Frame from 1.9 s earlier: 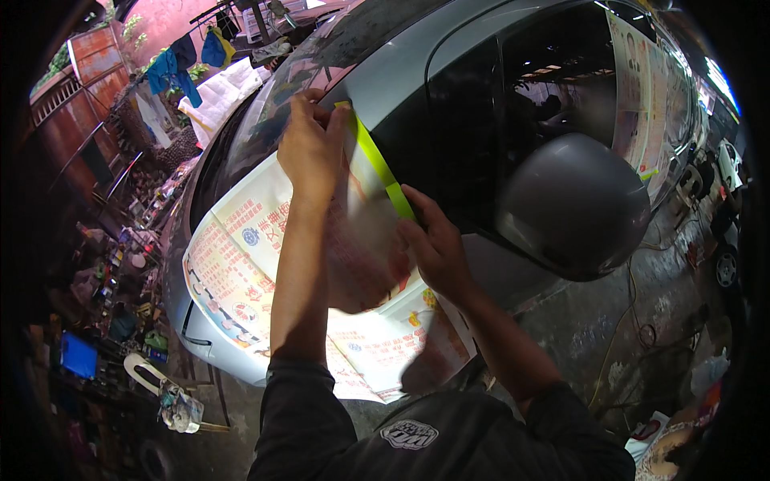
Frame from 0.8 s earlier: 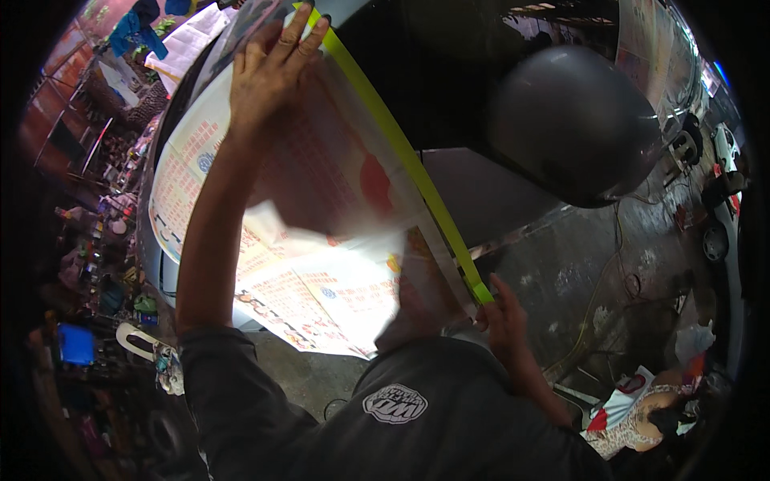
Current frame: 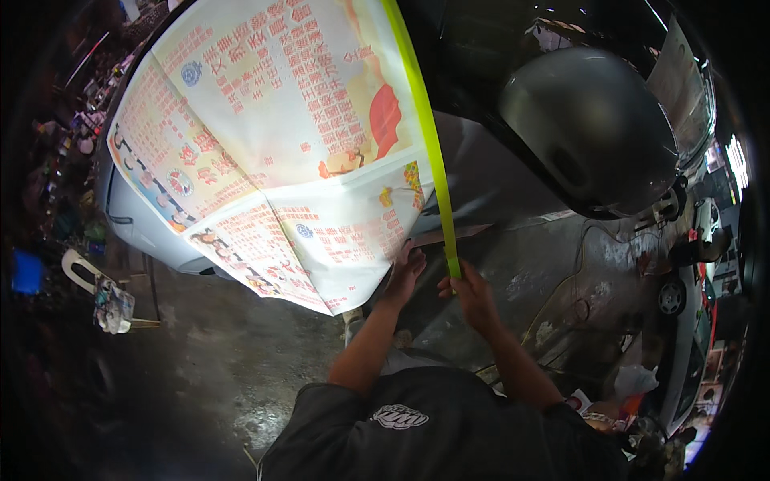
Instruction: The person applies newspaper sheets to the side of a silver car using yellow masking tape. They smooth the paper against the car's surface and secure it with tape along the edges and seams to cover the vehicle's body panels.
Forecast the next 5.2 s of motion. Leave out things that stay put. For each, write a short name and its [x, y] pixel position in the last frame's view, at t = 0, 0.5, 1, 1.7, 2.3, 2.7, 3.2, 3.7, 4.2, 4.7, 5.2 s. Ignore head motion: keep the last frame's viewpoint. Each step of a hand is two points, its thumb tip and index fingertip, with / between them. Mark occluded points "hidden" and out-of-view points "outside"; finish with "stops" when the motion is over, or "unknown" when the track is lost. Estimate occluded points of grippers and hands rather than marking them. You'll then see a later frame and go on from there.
newspaper sheet with red print: [265, 186] [271, 183] [267, 189] [248, 186] [233, 192] [235, 194] [230, 197] [232, 195] [271, 176] [278, 167] [290, 181]
yellow masking tape roll: [454, 272] [440, 273] [434, 267] [423, 275] [418, 287] [419, 282] [408, 269] [406, 265] [424, 270] [448, 281] [451, 274]
left hand: [413, 255]/[408, 244] [403, 275]/[398, 262] [392, 267]/[397, 270] [399, 271]/[405, 269] [387, 262]/[386, 264] [392, 269]/[390, 265] [395, 268]/[398, 262] [414, 310]/[412, 297] [423, 264]/[432, 246] [412, 233]/[410, 230] [413, 238]/[412, 230]
right hand: [454, 280]/[448, 262] [441, 287]/[433, 269] [439, 285]/[432, 265] [423, 286]/[418, 268] [419, 291]/[413, 293] [424, 280]/[416, 293] [413, 270]/[410, 287] [406, 268]/[403, 280] [422, 279]/[420, 279] [437, 285]/[442, 277] [424, 291]/[423, 288]

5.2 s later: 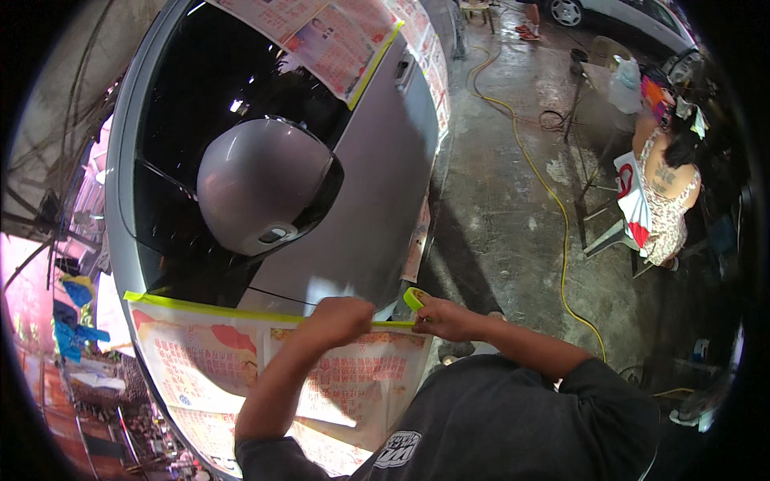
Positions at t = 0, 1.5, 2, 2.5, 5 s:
newspaper sheet with red print: [283, 391] [570, 194] [625, 114] [576, 67] [322, 23]
yellow masking tape roll: [416, 299] [602, 101] [627, 43] [566, 77] hidden
left hand: [365, 325]/[362, 320] [498, 264]/[492, 207] [614, 106]/[595, 72] [564, 13]/[559, 14] unknown
right hand: [415, 331]/[417, 326] [596, 117]/[590, 106] [618, 69]/[619, 62] [556, 95]/[547, 84] outside

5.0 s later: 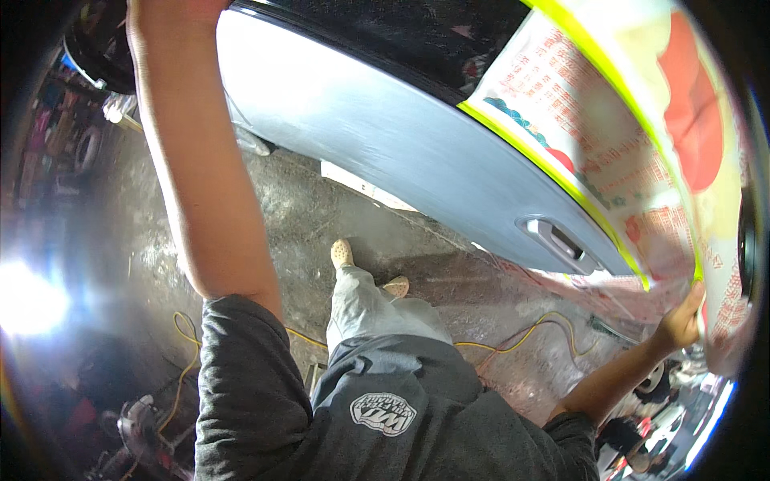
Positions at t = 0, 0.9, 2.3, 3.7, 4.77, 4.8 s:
newspaper sheet with red print: [680, 120] [475, 52] [431, 23] [443, 15] [472, 53] [472, 55]
right hand: [703, 288]/[710, 279] [589, 243]/[594, 240] [566, 212]/[570, 208] [558, 195]/[563, 183] [570, 186]/[570, 173] [571, 184]/[571, 171]

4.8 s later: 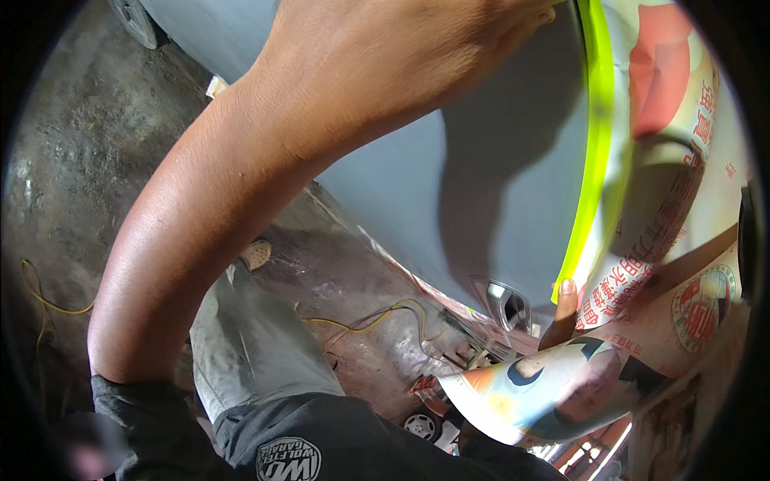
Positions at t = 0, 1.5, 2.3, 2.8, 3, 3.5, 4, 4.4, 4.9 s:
newspaper sheet with red print: [674, 156] [706, 181] [686, 180] [650, 213] [732, 232] hidden hidden hidden hidden
left hand: outside [547, 148]/[581, 115] [553, 291]/[585, 259] [522, 272]/[563, 251] unknown
right hand: [594, 292]/[588, 266] [645, 289]/[633, 251] [619, 338]/[609, 294] [627, 360]/[624, 315] [612, 378]/[620, 324] [617, 424]/[635, 385] unknown

